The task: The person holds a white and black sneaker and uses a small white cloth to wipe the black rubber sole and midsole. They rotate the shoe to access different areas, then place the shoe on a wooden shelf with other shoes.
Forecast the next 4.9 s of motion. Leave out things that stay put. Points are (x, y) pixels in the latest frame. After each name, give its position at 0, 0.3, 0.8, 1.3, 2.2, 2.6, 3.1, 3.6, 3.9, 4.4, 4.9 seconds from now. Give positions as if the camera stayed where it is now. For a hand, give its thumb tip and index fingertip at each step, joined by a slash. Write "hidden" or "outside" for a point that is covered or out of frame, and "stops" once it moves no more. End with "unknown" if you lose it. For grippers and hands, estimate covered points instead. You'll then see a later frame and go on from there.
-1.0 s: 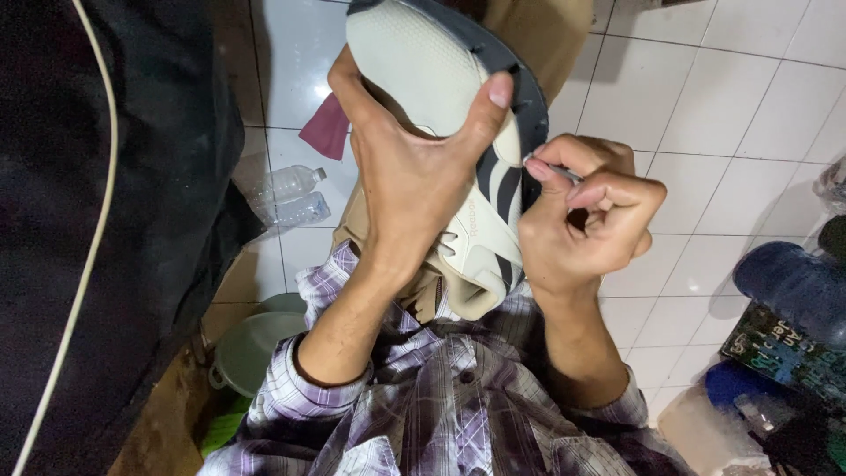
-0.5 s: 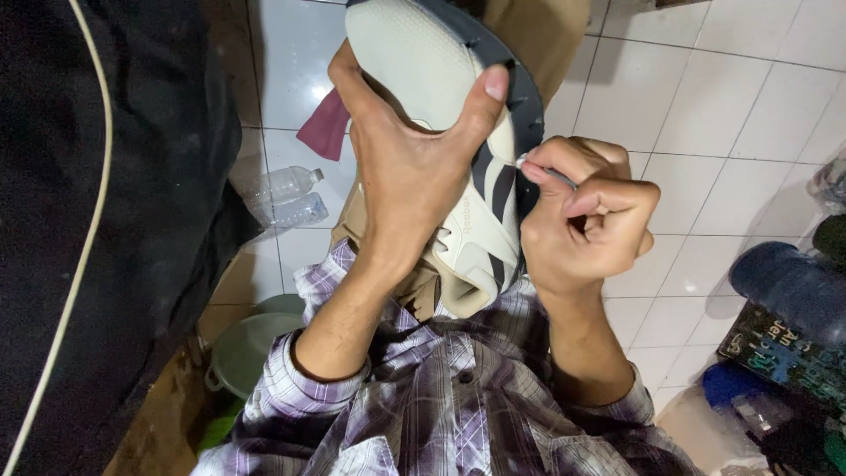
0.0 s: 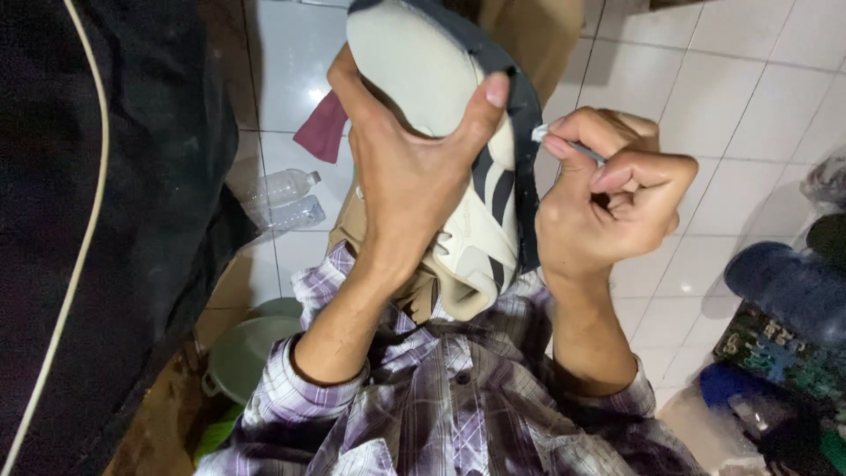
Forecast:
white and black sneaker: (469, 152) (470, 151) (481, 151) (465, 169) (486, 182) (489, 184) (485, 185) (466, 206) (462, 210) (460, 224) (422, 210)
thin metal tool with white swab tip: (571, 145) (564, 141) (604, 102) (577, 160) (593, 147) (624, 135) (577, 110) (580, 156) (573, 162) (549, 171) (712, 145)
left hand: (495, 84)/(370, 37) (496, 80)/(375, 41) (491, 79)/(358, 15) (475, 53)/(404, 2) (498, 60)/(417, 46) (495, 68)/(415, 51) (493, 63)/(415, 49) (408, 67)/(412, 78) (403, 73)/(413, 86) (403, 95)/(418, 98) (311, 38)/(350, 63)
right hand: (581, 128)/(608, 181) (572, 117)/(593, 170) (581, 87)/(635, 127) (567, 127)/(619, 195) (594, 131)/(632, 183) (634, 125)/(658, 160) (596, 104)/(609, 129) (589, 125)/(630, 186) (601, 149)/(609, 199) (584, 139)/(582, 205) (679, 128)/(749, 130)

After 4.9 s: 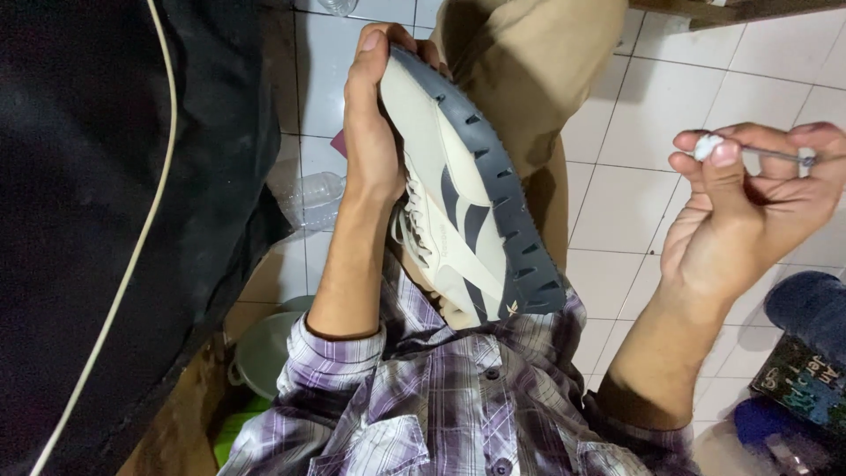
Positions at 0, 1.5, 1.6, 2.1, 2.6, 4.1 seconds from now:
white and black sneaker: (463, 198) (498, 199) (511, 198) (524, 167) (543, 136) (613, 71)
thin metal tool with white swab tip: (751, 151) outside outside outside outside hidden
left hand: (377, 36)/(406, 61) (381, 20)/(408, 41) (404, 18)/(424, 42) outside/(446, 4) outside outside
right hand: (717, 134)/(789, 136) (833, 75)/outside outside outside outside outside

